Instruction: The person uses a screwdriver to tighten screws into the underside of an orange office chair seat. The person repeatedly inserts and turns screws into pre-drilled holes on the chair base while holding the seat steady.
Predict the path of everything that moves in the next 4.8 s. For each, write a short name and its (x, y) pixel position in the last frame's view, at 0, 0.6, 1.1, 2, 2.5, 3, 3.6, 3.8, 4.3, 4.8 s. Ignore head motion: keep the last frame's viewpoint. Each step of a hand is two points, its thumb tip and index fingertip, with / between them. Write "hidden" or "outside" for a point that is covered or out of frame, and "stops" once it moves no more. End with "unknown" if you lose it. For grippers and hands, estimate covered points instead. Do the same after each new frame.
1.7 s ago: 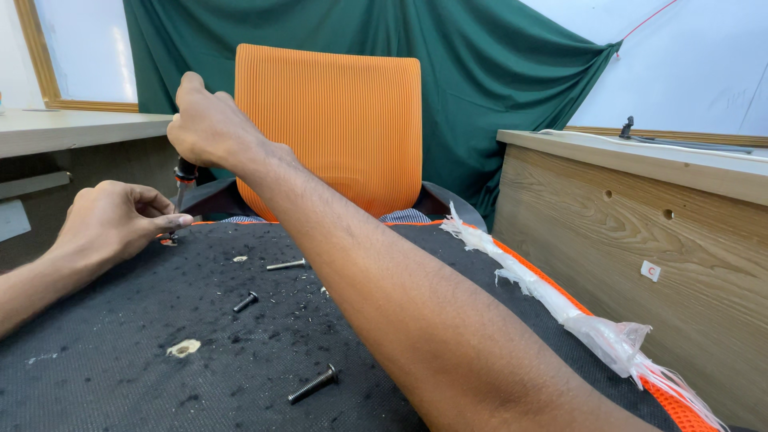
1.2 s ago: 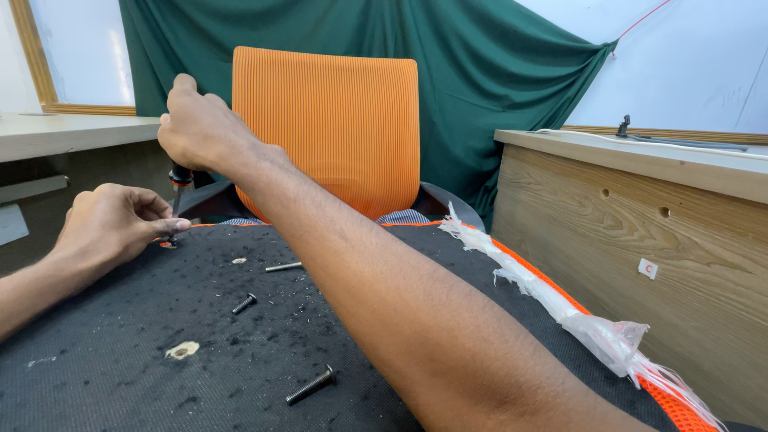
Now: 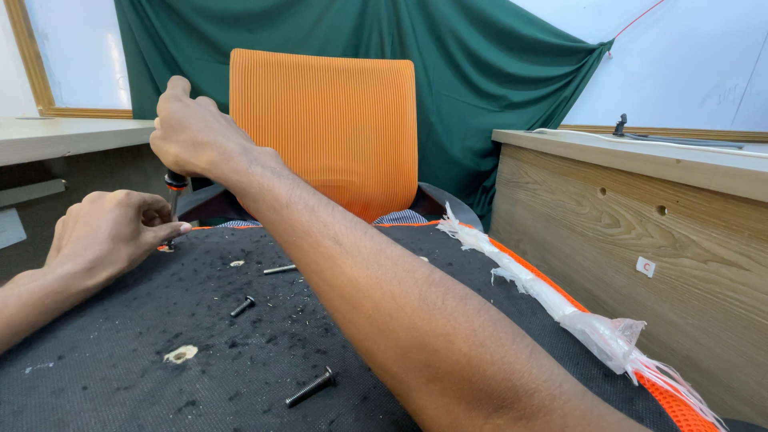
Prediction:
black and orange screwdriver: (176, 176) (182, 174) (189, 174) (188, 181) (195, 168) (198, 171) (192, 173) stops
left hand: (182, 232)/(165, 224) (181, 231)/(166, 224) (187, 231)/(169, 225) (182, 237)/(165, 227) (176, 246)/(168, 236) (177, 246)/(169, 230) (174, 244)/(164, 233) (174, 244)/(164, 231) (163, 243)/(164, 220) (149, 239)/(169, 231)
right hand: (165, 128)/(183, 104) (174, 126)/(202, 103) (176, 120)/(210, 105) (175, 133)/(192, 126) (189, 123)/(203, 121) (198, 127)/(205, 127) (186, 128)/(196, 128) (158, 116)/(194, 132) (162, 127)/(196, 104) (181, 135)/(188, 147)

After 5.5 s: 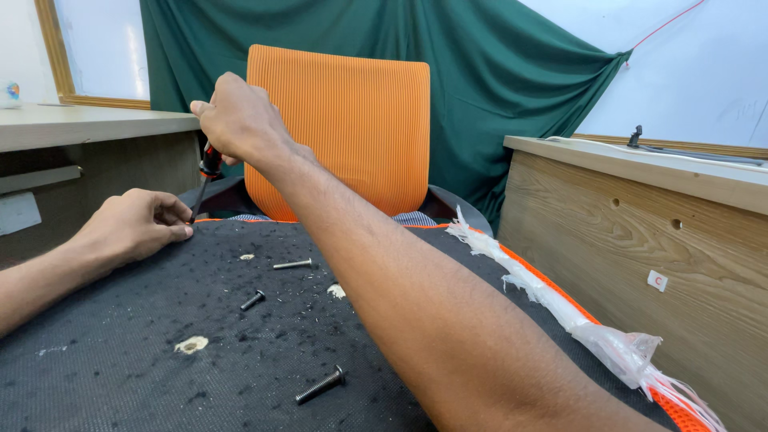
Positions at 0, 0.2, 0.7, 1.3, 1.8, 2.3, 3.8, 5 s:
left hand: (187, 234)/(184, 222) (192, 238)/(186, 223) (193, 227)/(186, 224) (195, 227)/(182, 222) (185, 236)/(175, 228) stops
right hand: (192, 102)/(218, 119) (189, 106)/(212, 130) (194, 103)/(217, 125) (218, 121)/(232, 105) (199, 109)/(199, 130) (180, 115)/(210, 96) (175, 111)/(203, 121) (186, 113)/(204, 97)

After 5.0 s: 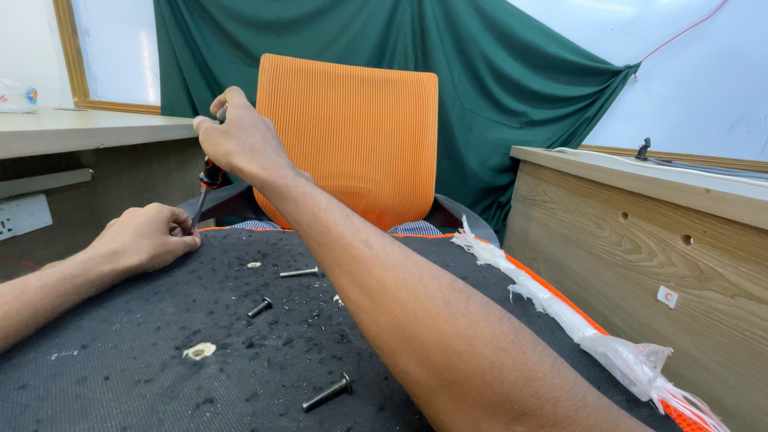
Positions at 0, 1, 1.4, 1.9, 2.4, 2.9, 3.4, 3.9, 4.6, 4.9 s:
black and orange screwdriver: (212, 170) (221, 173) (216, 171) (228, 170) (226, 170) (226, 173) (209, 176) (219, 181) (212, 175) (213, 177)
left hand: (195, 244)/(187, 238) (207, 233)/(190, 227) (205, 228)/(194, 221) (210, 233)/(189, 231) (202, 230)/(194, 222) (205, 232)/(189, 231) (205, 233)/(188, 221) (201, 224)/(202, 220) (209, 220)/(206, 208) (209, 225)/(198, 214)
right hand: (202, 125)/(219, 109) (230, 135)/(235, 112) (219, 128)/(241, 109) (239, 133)/(253, 121) (231, 135)/(232, 131) (237, 136)/(245, 122) (213, 134)/(214, 107) (223, 141)/(227, 121) (212, 123)/(228, 115) (205, 112)/(237, 115)

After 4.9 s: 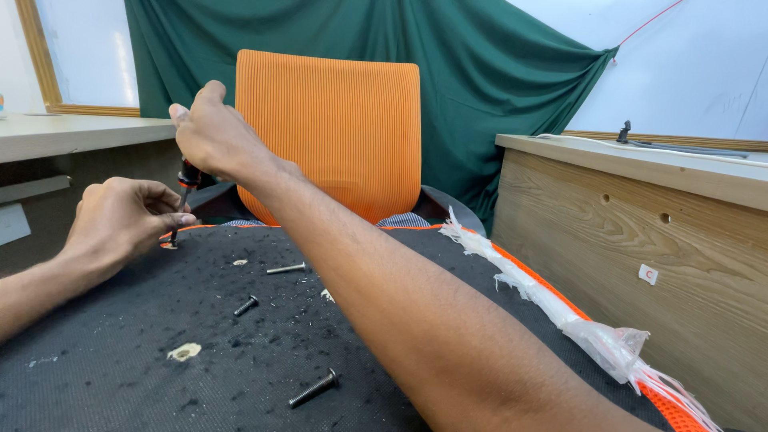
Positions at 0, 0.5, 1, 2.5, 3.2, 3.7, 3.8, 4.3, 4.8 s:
left hand: (189, 224)/(177, 213) (194, 221)/(175, 206) (186, 215)/(178, 202) (187, 216)/(180, 202) (194, 215)/(189, 201) stops
right hand: (176, 106)/(211, 108) (179, 113)/(222, 77) (182, 123)/(191, 96) (190, 103)/(203, 93) (202, 121)/(213, 96) (192, 117)/(210, 94) (190, 119)/(206, 86) (202, 133)/(213, 108) (197, 128)/(236, 100)

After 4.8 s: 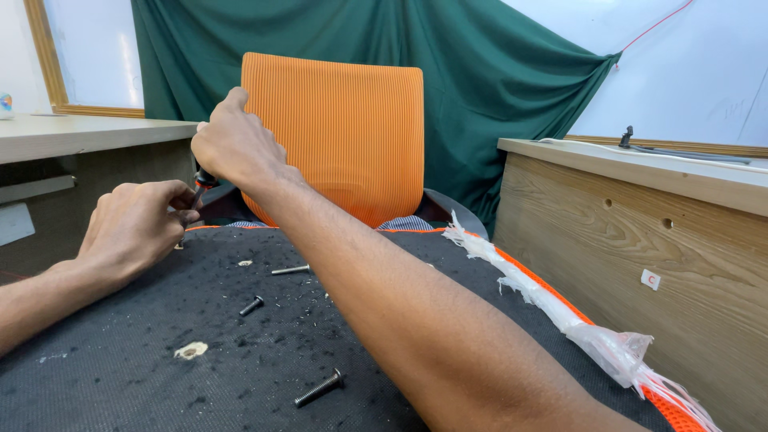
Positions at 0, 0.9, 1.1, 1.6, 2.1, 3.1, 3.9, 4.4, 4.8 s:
left hand: (200, 215)/(193, 204) (198, 215)/(190, 208) (199, 214)/(187, 206) (198, 215)/(194, 207) (204, 220)/(179, 209) (194, 215)/(191, 205) (182, 214)/(197, 201) (193, 214)/(197, 201) (202, 217)/(189, 206)
right hand: (206, 130)/(244, 103) (190, 110)/(234, 101) (189, 104)/(226, 101) (195, 117)/(224, 115) (183, 114)/(218, 108) (182, 123)/(209, 125) (179, 113)/(214, 122) (178, 116)/(214, 119) (208, 137)/(235, 132)

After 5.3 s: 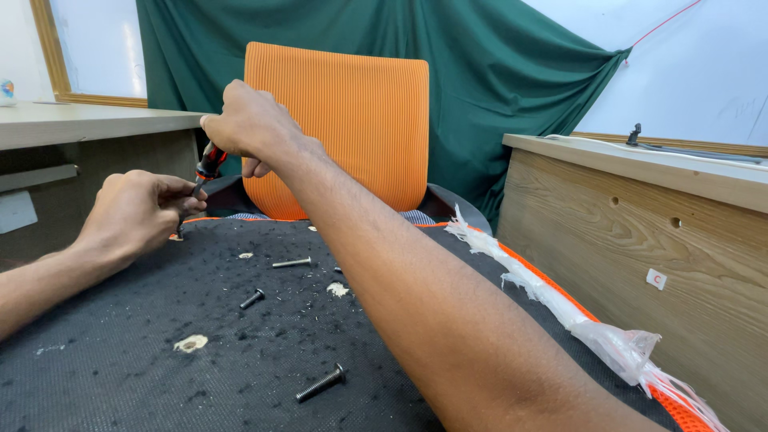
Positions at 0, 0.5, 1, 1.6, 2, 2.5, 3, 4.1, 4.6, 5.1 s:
left hand: (191, 202)/(198, 192) (205, 209)/(191, 197) (198, 205)/(192, 193) (204, 210)/(189, 197) (202, 213)/(187, 198) (204, 215)/(183, 205) (204, 208)/(182, 205) (204, 218)/(188, 217) (203, 215)/(184, 217) (202, 208)/(197, 203)
right hand: (208, 117)/(236, 125) (192, 111)/(231, 105) (198, 110)/(227, 112) (187, 118)/(215, 100) (185, 103)/(215, 118) (195, 86)/(233, 103) (192, 117)/(214, 98) (202, 118)/(237, 117) (207, 122)/(220, 106) (201, 126)/(198, 112)

